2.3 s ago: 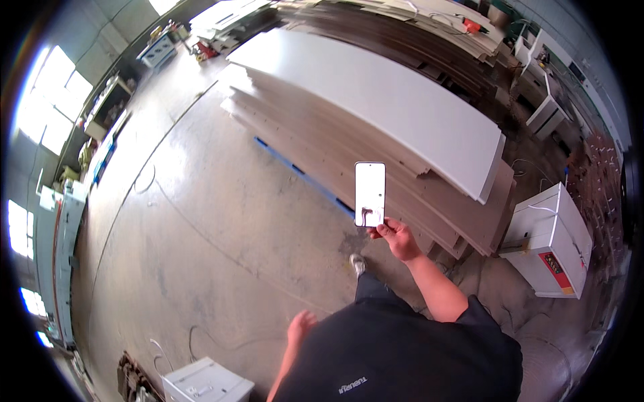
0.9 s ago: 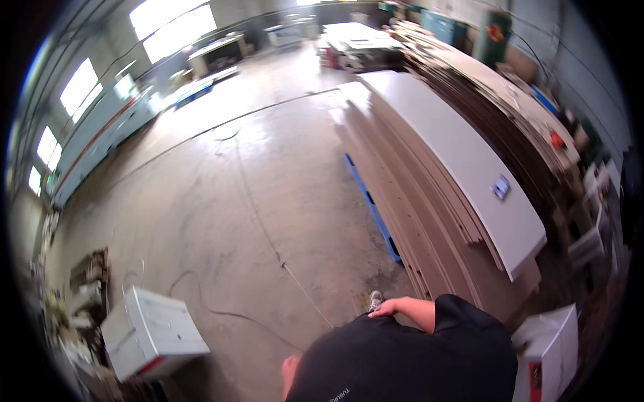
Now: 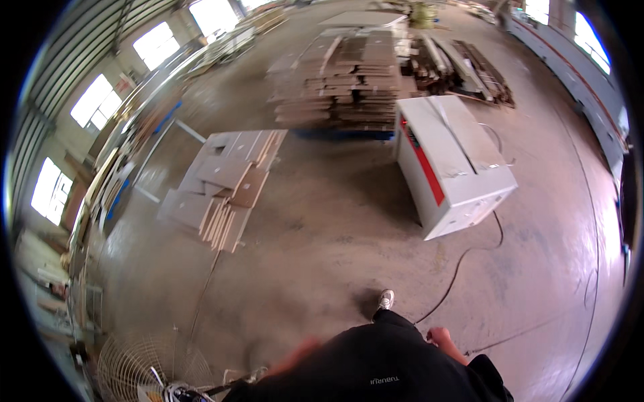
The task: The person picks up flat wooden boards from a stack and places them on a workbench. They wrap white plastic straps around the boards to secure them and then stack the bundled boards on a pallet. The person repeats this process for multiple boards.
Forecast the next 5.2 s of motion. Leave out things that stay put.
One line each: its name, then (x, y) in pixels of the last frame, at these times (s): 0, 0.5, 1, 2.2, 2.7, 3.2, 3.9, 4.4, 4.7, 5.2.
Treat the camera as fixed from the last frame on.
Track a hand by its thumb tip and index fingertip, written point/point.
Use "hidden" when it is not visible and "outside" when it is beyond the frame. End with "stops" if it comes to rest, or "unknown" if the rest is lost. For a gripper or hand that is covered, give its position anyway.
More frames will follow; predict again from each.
bundle of rectangular brown boards: (189, 209) (189, 209) (189, 209) (186, 212) (185, 214) (179, 218) (184, 219) (190, 215) (196, 214) (193, 203)
left hand: (321, 340)/(321, 341) (303, 296)/(306, 300) (258, 231)/(260, 234) (210, 233)/(199, 237) (205, 233)/(196, 237) (197, 232)/(194, 240) (200, 235)/(201, 243) (211, 222)/(212, 229) (217, 230)/(219, 236) (204, 218)/(212, 224)
right hand: (427, 334)/(427, 337) (386, 230)/(388, 236) (349, 197)/(355, 201) (220, 205)/(215, 199) (211, 206)/(207, 201) (203, 212)/(200, 205) (201, 211)/(207, 208) (211, 200)/(217, 199) (219, 203)/(226, 201) (209, 194)/(218, 194)

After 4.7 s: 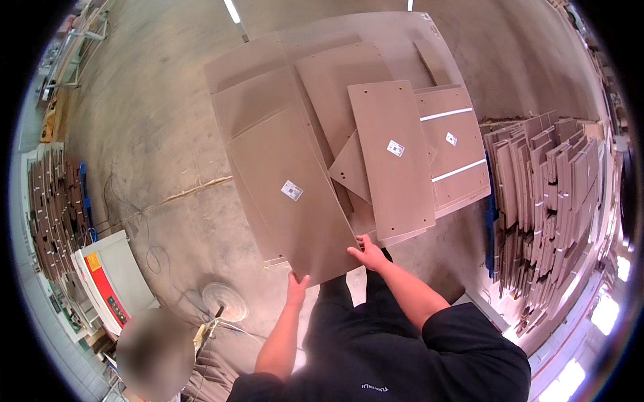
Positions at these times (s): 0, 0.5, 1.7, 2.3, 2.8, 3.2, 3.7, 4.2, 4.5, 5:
bundle of rectangular brown boards: (296, 199) (318, 197) (405, 165) (419, 247) (480, 327) (499, 363) (489, 376) (468, 384) (458, 386) (453, 385)
left hand: (307, 274)/(299, 267) (307, 261)/(308, 257) (387, 218)/(363, 220) (359, 195)/(361, 200) (438, 245)/(448, 242) (507, 300)/(509, 281) (523, 324)/(517, 318) (485, 363)/(478, 361) (469, 372)/(468, 367) (462, 374)/(461, 368)
right hand: (349, 250)/(359, 237) (354, 244)/(363, 231) (431, 225)/(418, 223) (445, 288)/(436, 289) (457, 356)/(457, 345) (457, 386)/(458, 376) (447, 398)/(444, 391) (437, 394)/(436, 387) (434, 383)/(433, 376) (424, 382)/(424, 374)

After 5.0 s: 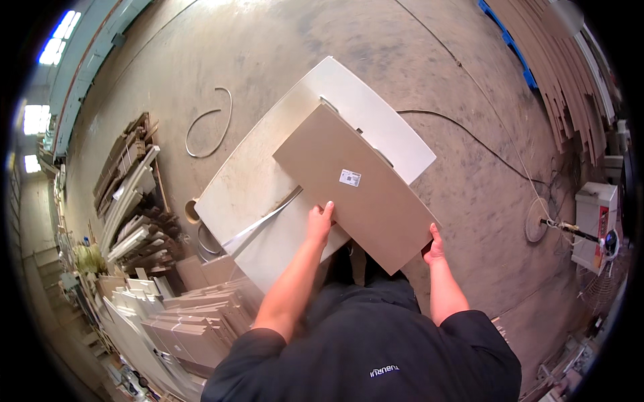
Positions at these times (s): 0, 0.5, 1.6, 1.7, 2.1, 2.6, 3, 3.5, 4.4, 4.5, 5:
white plastic strap: (258, 222) (268, 220) (269, 223) (272, 216) (277, 188) (271, 184) (283, 168) (320, 179) stops
left hand: (332, 201)/(332, 206) (240, 229)/(249, 231) (188, 284)/(185, 272) (175, 289)/(169, 274) (162, 281)/(149, 271) (178, 275)/(165, 267) (236, 240)/(226, 227) (303, 248)/(303, 234) (302, 274)/(302, 263) (302, 274)/(301, 264) (292, 270)/(290, 260)
right hand: (434, 223)/(424, 221) (446, 223)/(451, 223) (353, 175)/(348, 171) (387, 156)/(383, 153) (391, 112)/(389, 108) (363, 131)/(366, 125) (424, 176)/(428, 171) (416, 236)/(420, 239) (406, 239)/(404, 241) stops

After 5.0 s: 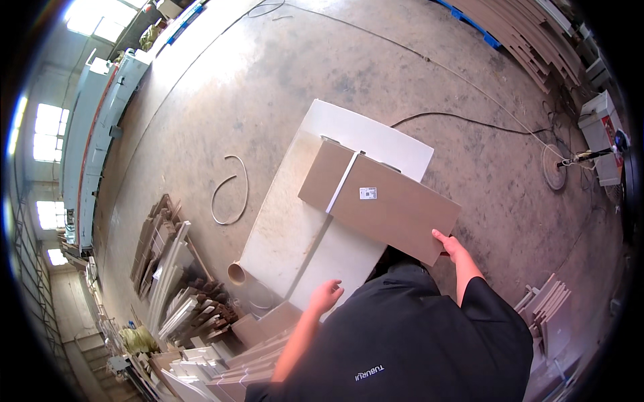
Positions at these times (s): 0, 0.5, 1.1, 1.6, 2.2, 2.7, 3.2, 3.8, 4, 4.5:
bundle of rectangular brown boards: (377, 201) (375, 200) (333, 180) (326, 174) stops
white plastic strap: (342, 181) (342, 181) (287, 160) stops
white plastic strap: hidden hidden hidden (299, 283) (284, 296) (305, 249) (317, 213) (320, 219) (330, 192) (352, 185)
left hand: (343, 289)/(340, 282) (342, 288)/(339, 281) (346, 295)/(343, 288) (305, 295)/(302, 298) (254, 326)/(251, 326) (273, 297)/(269, 287) (233, 324)/(220, 320) (257, 294)/(244, 291) (287, 270)/(273, 264) (354, 237)/(345, 229)
right hand: (434, 231)/(436, 235) (433, 238)/(435, 240) (390, 207)/(398, 211) (403, 236)/(406, 236) (378, 247)/(377, 236) (328, 221)/(321, 221) (383, 120)/(381, 117) (366, 153)/(366, 151) (383, 154)/(384, 152) (401, 180)/(406, 178)

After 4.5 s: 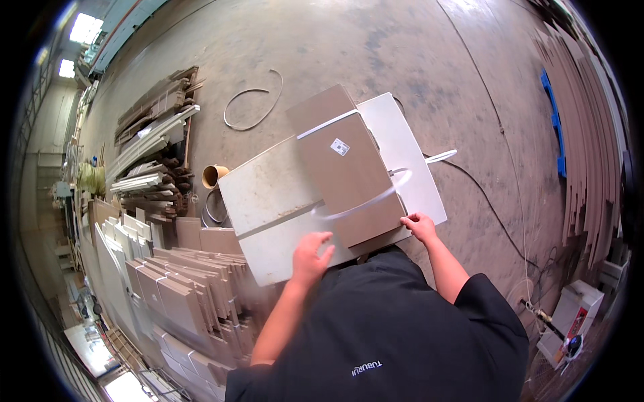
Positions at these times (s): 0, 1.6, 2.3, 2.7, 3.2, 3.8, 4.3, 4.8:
bundle of rectangular brown boards: (348, 166) (353, 158) (342, 171) (330, 230) (347, 283) (322, 316) (281, 351) (206, 351)
white plastic strap: (327, 123) (326, 124) (315, 130) (310, 189) (326, 251) (299, 290) (261, 339) (194, 345)
white plastic strap: (362, 205) (355, 183) (340, 192) (317, 255) (346, 313) (325, 347) (297, 380) (223, 372)
left hand: (332, 248)/(329, 236) (336, 323)/(338, 322) (360, 230)/(365, 227) (324, 281)/(329, 275) (341, 349)/(352, 336) (335, 375)/(335, 361) (330, 384)/(324, 374) (261, 374)/(254, 366)
right hand: (403, 220)/(407, 220) (407, 190)/(401, 200) (398, 222)/(396, 232) (367, 203)/(373, 204) (313, 213)/(321, 202) (273, 263)/(281, 249) (228, 332)/(232, 322) (165, 357)/(165, 347)

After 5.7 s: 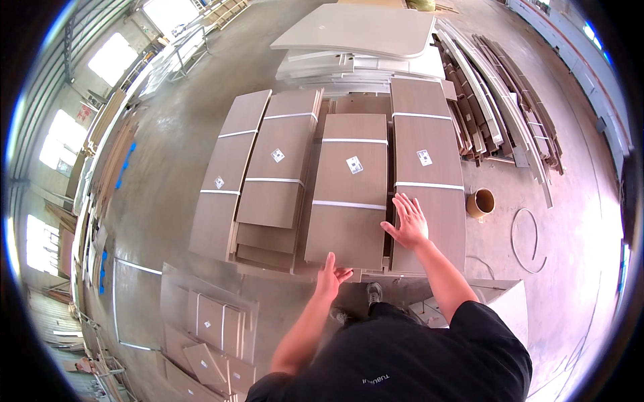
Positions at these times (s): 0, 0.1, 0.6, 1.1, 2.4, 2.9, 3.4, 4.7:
square brown board with corner holes: (203, 364) (203, 364) (203, 364) (203, 364) (203, 364) (203, 364) (203, 364) (205, 327)
left hand: (330, 257)/(341, 260) (334, 251)/(343, 257) (334, 252)/(338, 256) (339, 305)/(340, 307) outside outside (248, 392)/(251, 391) (248, 378)/(250, 378)
right hand: (384, 224)/(397, 198) (384, 224)/(397, 198) (382, 229)/(393, 202) (383, 225)/(391, 204) (288, 359)/(295, 352) (253, 362)/(258, 355) (243, 362)/(249, 358) (221, 301)/(229, 297)

